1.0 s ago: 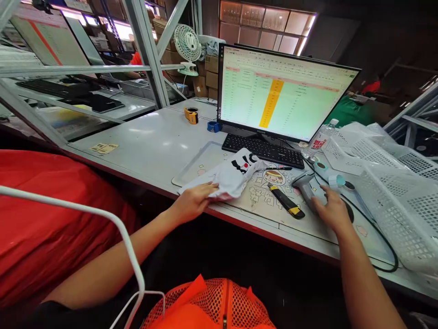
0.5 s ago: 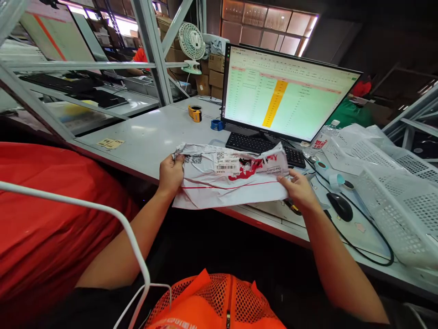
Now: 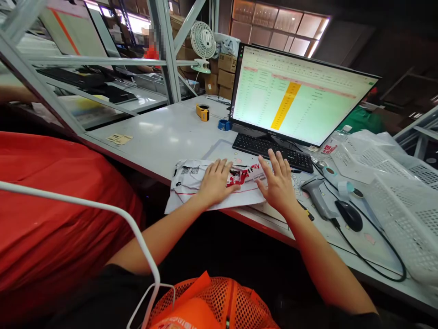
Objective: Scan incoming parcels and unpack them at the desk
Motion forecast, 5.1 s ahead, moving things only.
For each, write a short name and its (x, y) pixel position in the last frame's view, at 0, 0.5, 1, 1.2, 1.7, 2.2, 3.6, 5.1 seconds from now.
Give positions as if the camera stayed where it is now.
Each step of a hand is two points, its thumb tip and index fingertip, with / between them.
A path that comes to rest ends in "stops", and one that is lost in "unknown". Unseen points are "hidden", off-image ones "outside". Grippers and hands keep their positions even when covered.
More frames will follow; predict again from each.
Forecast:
white SF plastic mailer parcel: (218, 185) (219, 188) (239, 198) (241, 196) (241, 194) (238, 196) (239, 193) (227, 164)
gray handheld barcode scanner: (317, 196) (317, 196) (315, 190) (315, 184) (278, 173) (314, 188) hidden (320, 198)
black and yellow utility knife: (304, 209) (304, 209) (304, 209) (304, 209) (304, 209) (304, 209) (304, 209) (291, 205)
left hand: (238, 185)/(231, 164) (227, 188)/(214, 162) (244, 198)/(234, 166) (247, 198)/(236, 167) (246, 198)/(236, 167) (243, 196)/(235, 167) (242, 191)/(235, 167) (219, 170)/(214, 161)
right hand: (258, 177)/(257, 158) (240, 199)/(244, 182) (308, 195)/(321, 190) (311, 189)/(315, 192) (283, 188)/(281, 188) (308, 192)/(315, 193) (290, 166)/(287, 161) (289, 209)/(286, 195)

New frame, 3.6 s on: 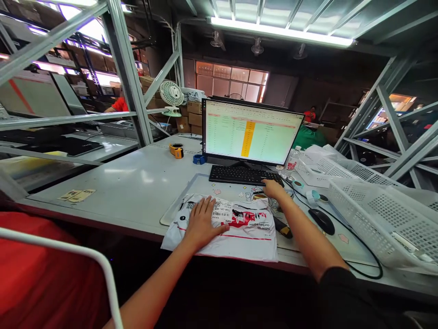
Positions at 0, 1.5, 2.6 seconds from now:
white SF plastic mailer parcel: (223, 228) (205, 200) (203, 221)
black and yellow utility knife: (282, 228) (271, 227) (280, 226)
left hand: (225, 224)/(215, 200) (199, 208)/(192, 199) (223, 233)/(226, 234)
right hand: (265, 188)/(262, 183) (272, 231)/(267, 218) (229, 218)/(227, 208)

